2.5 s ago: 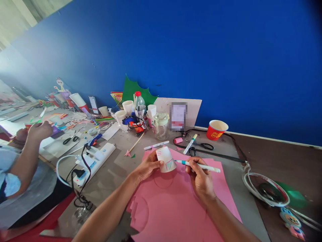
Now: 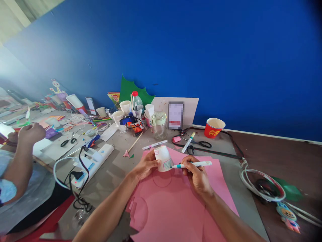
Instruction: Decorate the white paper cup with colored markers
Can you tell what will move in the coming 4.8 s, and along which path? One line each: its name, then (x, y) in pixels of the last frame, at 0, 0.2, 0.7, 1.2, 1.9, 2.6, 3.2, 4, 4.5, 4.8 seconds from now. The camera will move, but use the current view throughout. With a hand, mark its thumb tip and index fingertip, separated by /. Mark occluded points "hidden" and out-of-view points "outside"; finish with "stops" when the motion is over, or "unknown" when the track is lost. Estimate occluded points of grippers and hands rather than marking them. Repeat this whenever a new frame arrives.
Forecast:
right hand: (183, 161)/(184, 167) (183, 162)/(184, 167) (186, 158)/(186, 163) (185, 158)/(185, 163) (189, 158)/(191, 164) (185, 158)/(186, 164) (185, 161)/(186, 166) (186, 158)/(186, 163) stops

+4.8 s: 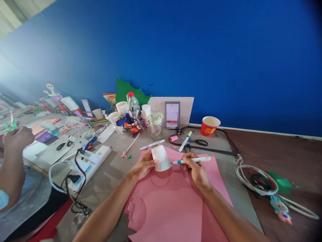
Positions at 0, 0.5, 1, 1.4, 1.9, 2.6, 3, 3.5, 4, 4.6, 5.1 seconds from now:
white marker with teal band: (191, 161) (191, 161) (194, 158) (193, 160) (191, 168) (190, 168) (191, 167) (192, 167) (189, 168) (194, 166) (189, 167)
right hand: (183, 157)/(184, 162) (182, 158)/(183, 164) (187, 153)/(187, 155) (184, 156)/(182, 158) (181, 162)/(179, 164) (180, 163)/(177, 164) (180, 162)/(179, 166) (181, 162)/(179, 165) (179, 164)/(177, 167) (184, 162)/(182, 166) (179, 162)/(178, 165)

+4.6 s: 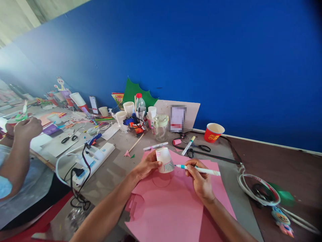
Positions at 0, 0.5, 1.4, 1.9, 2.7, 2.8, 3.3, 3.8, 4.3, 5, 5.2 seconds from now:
white marker with teal band: (197, 169) (193, 170) (194, 170) (192, 172) (195, 170) (196, 170) (193, 170) (197, 169) (191, 172) (194, 171) (194, 171)
right hand: (188, 165)/(186, 169) (183, 165)/(181, 168) (184, 165)/(182, 168) (182, 166)/(179, 169) (185, 166)/(183, 172) (185, 165)/(184, 171) (183, 165)/(182, 169) (186, 165)/(185, 169) (181, 167)/(179, 169) (182, 167)/(182, 173) (184, 166)/(182, 169)

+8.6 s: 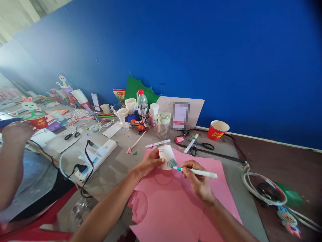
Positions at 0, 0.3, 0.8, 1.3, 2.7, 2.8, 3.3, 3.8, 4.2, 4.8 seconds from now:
white marker with teal band: (195, 171) (192, 172) (196, 170) (195, 171) (202, 163) (201, 163) (198, 167) (193, 170) stops
right hand: (183, 167)/(181, 171) (181, 168)/(179, 172) (186, 165)/(184, 170) (184, 165)/(182, 171) (193, 158)/(191, 158) (193, 157)/(190, 156) (186, 161)/(183, 162) (182, 164)/(179, 164) stops

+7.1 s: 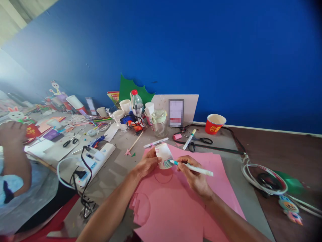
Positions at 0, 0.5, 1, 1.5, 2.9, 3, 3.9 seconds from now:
right hand: (178, 163)/(177, 164) (182, 160)/(180, 162) (179, 162)/(178, 162) (179, 161)/(179, 163) (182, 159)/(181, 161) stops

